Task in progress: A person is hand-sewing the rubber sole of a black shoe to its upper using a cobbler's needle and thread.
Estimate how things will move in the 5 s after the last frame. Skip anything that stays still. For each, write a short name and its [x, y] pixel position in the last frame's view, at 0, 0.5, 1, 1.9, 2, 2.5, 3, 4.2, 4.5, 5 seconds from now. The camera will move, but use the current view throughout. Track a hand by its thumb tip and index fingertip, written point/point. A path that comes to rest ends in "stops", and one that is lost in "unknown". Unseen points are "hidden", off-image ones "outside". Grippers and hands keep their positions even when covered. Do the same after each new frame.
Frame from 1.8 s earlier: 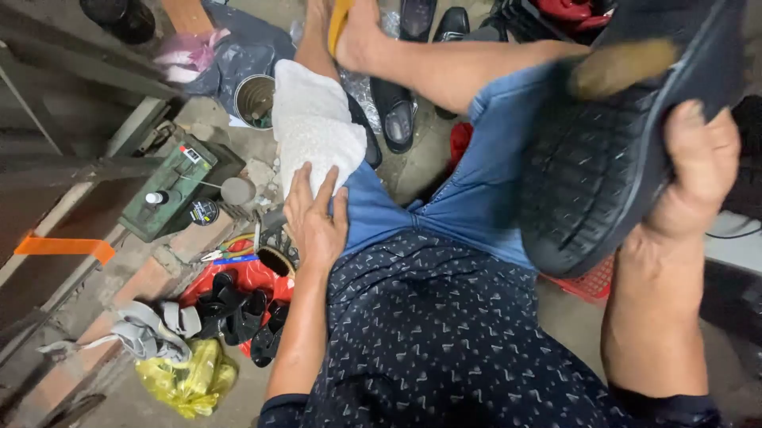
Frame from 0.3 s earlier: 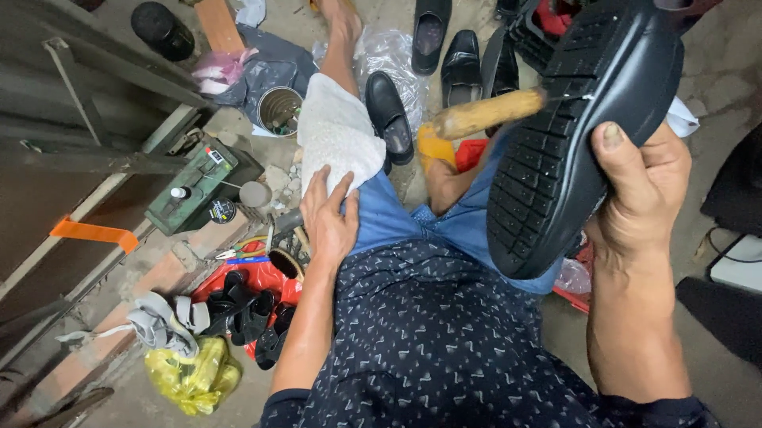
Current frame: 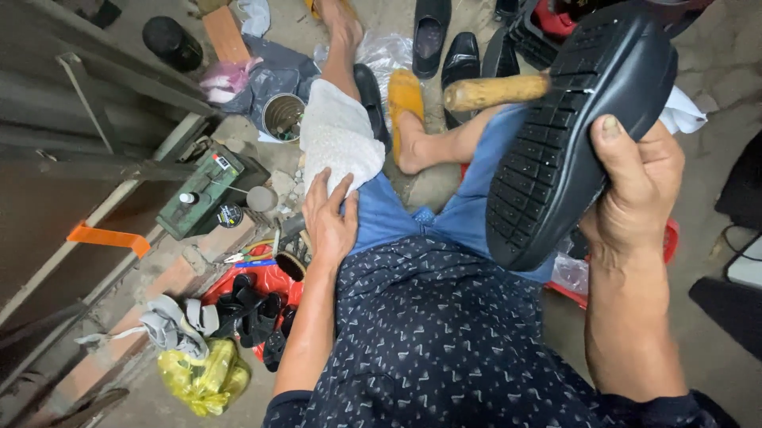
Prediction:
black leather loafer with rubber sole: [577, 131] [548, 108] [472, 102] [379, 166] [372, 163] [382, 168] [384, 173] [362, 185] stops
wooden-handled cobbler's needle: [500, 92] [450, 97] [384, 114] [303, 190] [295, 188] [299, 198] [302, 221] [316, 186] [310, 171] [307, 198]
white towel: [339, 137] [323, 126] [316, 192] [255, 113] [247, 115] [283, 111] [317, 94] stops
black sewing thread: hidden hidden hidden [448, 122] [440, 118] [451, 122] [463, 126] [415, 121] [415, 152] [421, 87]
left hand: [352, 195]/[351, 176] [322, 231]/[319, 210] [283, 201]/[243, 162] [332, 218]/[315, 193] [314, 203]/[314, 199] [347, 195]/[343, 198] [294, 218]/[296, 207] [322, 179]/[327, 158] [318, 163]/[317, 143] [294, 149]/[303, 151]
right hand: [604, 124]/[593, 115] [575, 97]/[558, 87] [483, 86]/[491, 109] [367, 135]/[369, 147] [359, 133]/[362, 142] [370, 142]/[373, 158] [375, 152]/[393, 168] [436, 101]/[426, 98] [430, 150]/[432, 140] [452, 62]/[456, 49]

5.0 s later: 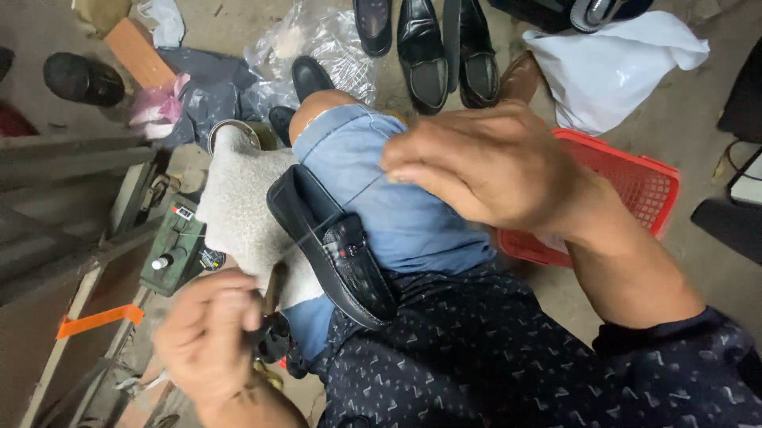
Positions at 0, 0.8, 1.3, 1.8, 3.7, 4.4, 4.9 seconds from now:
wooden-handled cobbler's needle: [275, 285] [275, 285] [275, 285] [275, 285] [275, 285] [272, 266] hidden
black sewing thread: [363, 190] [423, 180] [360, 137] [349, 134] [392, 196] [337, 200] [340, 182]
left hand: [238, 290]/[249, 282] [55, 289]/[63, 294] [310, 212]/[295, 174] [298, 238]/[236, 169] [218, 239]/[228, 230] [247, 269]/[252, 253] [285, 240]/[293, 225]
right hand: [392, 176]/[392, 162] [538, 145]/[508, 110] [419, 203]/[403, 198] [407, 201]/[388, 180] outside [400, 213]/[382, 214] [421, 176]/[400, 143]

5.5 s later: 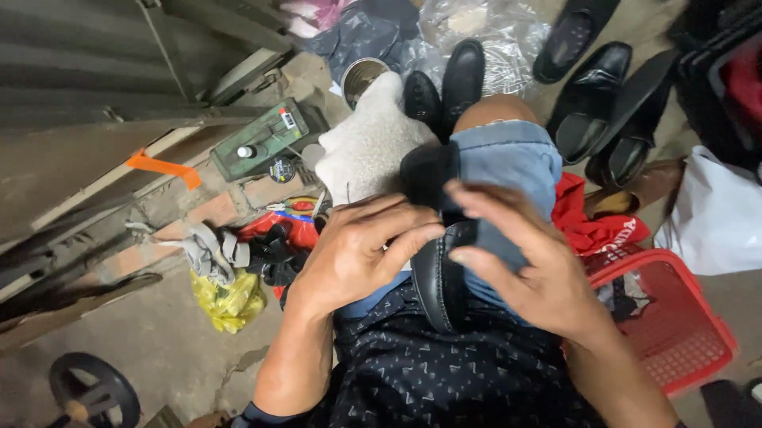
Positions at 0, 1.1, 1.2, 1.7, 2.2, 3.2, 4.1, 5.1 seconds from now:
black leather loafer with rubber sole: [436, 238] [437, 240] [434, 241] [449, 243] [442, 252] [440, 247] [435, 258] [437, 256]
wooden-handled cobbler's needle: hidden [392, 220] [392, 219] [396, 223] [400, 228] [370, 236] [277, 282] [192, 327]
black sewing thread: [349, 194] [474, 179] hidden hidden hidden [389, 214] [374, 234] [376, 242]
left hand: [431, 232]/[437, 223] [398, 225]/[394, 219] [395, 224]/[391, 224] [399, 224]/[404, 230] [411, 239]/[396, 233] [401, 232]/[388, 214] [248, 246]/[260, 281] [170, 313]/[183, 319]
right hand: [462, 256]/[455, 203] [467, 209]/[456, 197] [443, 207]/[430, 199] [438, 222]/[432, 211] [454, 223]/[445, 220] [437, 228]/[431, 233] [435, 238]/[458, 244] [661, 301]/[651, 300]

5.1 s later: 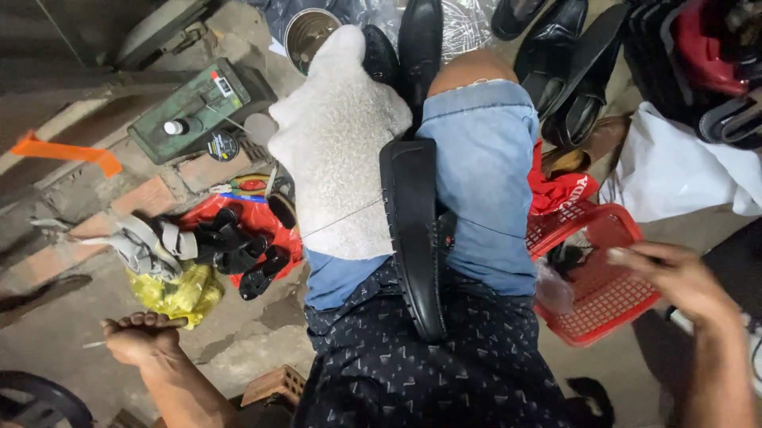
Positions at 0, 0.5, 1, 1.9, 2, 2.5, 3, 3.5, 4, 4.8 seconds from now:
black leather loafer with rubber sole: [414, 238] [414, 238] [414, 238] [414, 238] [414, 238] [414, 238] [414, 238] [411, 228] [494, 111] [495, 162]
wooden-handled cobbler's needle: [141, 332] [132, 359] [216, 293] [318, 239] [309, 244] [312, 243] [316, 241] [320, 240] hidden hidden
black sewing thread: [342, 219] [658, 175] [352, 220] [363, 203] [359, 203] [370, 194] [336, 203] [356, 196] [378, 210] hidden
left hand: [109, 321]/[127, 325] [104, 351]/[123, 349] [227, 301]/[223, 289] [346, 222]/[360, 212] [337, 230]/[348, 224] [341, 217]/[356, 202] [267, 241]/[279, 236] [340, 213]/[344, 187] [340, 245]/[358, 236] [400, 260]/[415, 267]

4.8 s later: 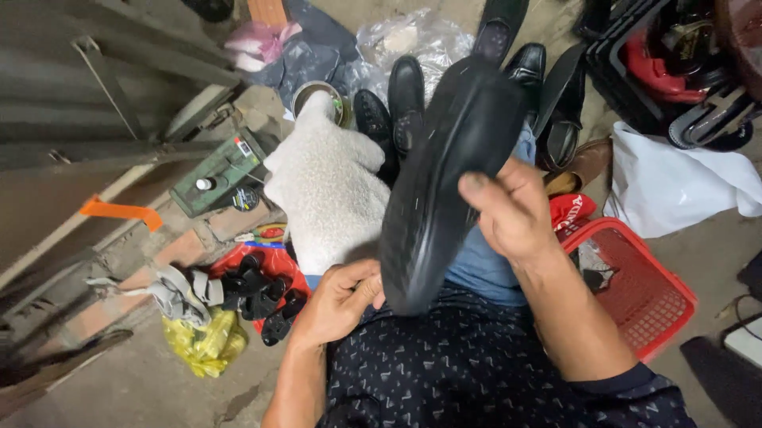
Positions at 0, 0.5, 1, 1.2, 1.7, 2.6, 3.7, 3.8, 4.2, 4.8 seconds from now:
black leather loafer with rubber sole: [450, 178] [429, 294] [489, 136] [505, 108] [476, 170] [511, 145] [390, 243] [386, 242] [384, 239] [406, 231]
wooden-handled cobbler's needle: hidden hidden [288, 241] [277, 241] hidden hidden [294, 240] [287, 242] [261, 251] [225, 263]
black sewing thread: hidden hidden [356, 203] [340, 215] [315, 234] hidden [353, 226] [351, 222] [330, 247] [329, 229]
left hand: [383, 272]/[397, 279] [366, 191]/[359, 194] [312, 246]/[313, 245] [273, 265]/[276, 268] [174, 281]/[180, 285] [397, 302]/[408, 291] [324, 238]/[337, 240] [316, 224]/[338, 237] [235, 274]/[238, 287] [239, 272]/[248, 260]
right hand: [468, 177]/[455, 165] [430, 309]/[471, 308] [476, 143]/[485, 171] [496, 115]/[501, 141] [483, 160]/[483, 169] [516, 139]/[507, 147] [388, 227]/[380, 218] [386, 226]/[381, 214] [387, 227]/[393, 216] [415, 213]/[407, 203]

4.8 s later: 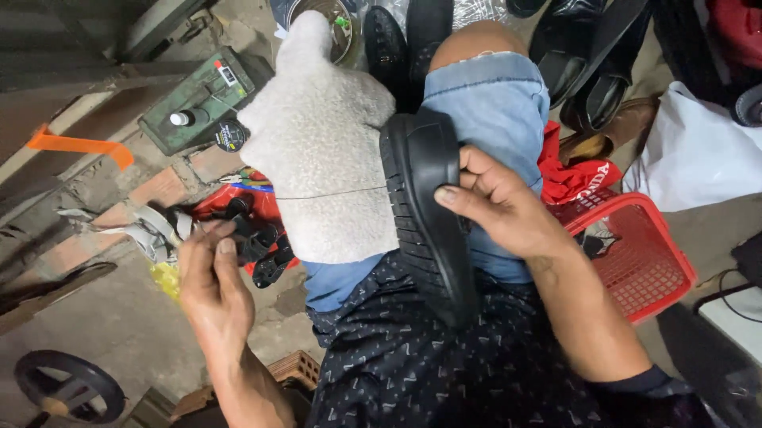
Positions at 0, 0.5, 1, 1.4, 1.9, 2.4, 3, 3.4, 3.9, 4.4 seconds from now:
black leather loafer with rubber sole: [429, 218] [458, 224] [441, 212] [434, 215] [443, 219] [441, 211] [433, 216] [422, 232] stops
wooden-handled cobbler's needle: [208, 234] [409, 261] [396, 227] [386, 224] [399, 216] [410, 203] [391, 199] [365, 212] [379, 208] [383, 205]
left hand: [225, 246]/[236, 229] [398, 299]/[403, 260] [369, 263]/[389, 231] [361, 262]/[383, 226] [373, 254]/[397, 214] [391, 230]/[424, 199] [383, 219]/[402, 202] [360, 223]/[365, 213] [370, 215]/[376, 208] [385, 209]/[385, 210]
right hand: [441, 195]/[431, 181] [473, 214]/[457, 193] [454, 202]/[441, 190] [429, 235]/[419, 194] [431, 228]/[426, 217] [435, 219]/[417, 187] [430, 217]/[429, 199] [537, 206]/[514, 193] [455, 186]/[464, 180] [456, 187]/[443, 172]

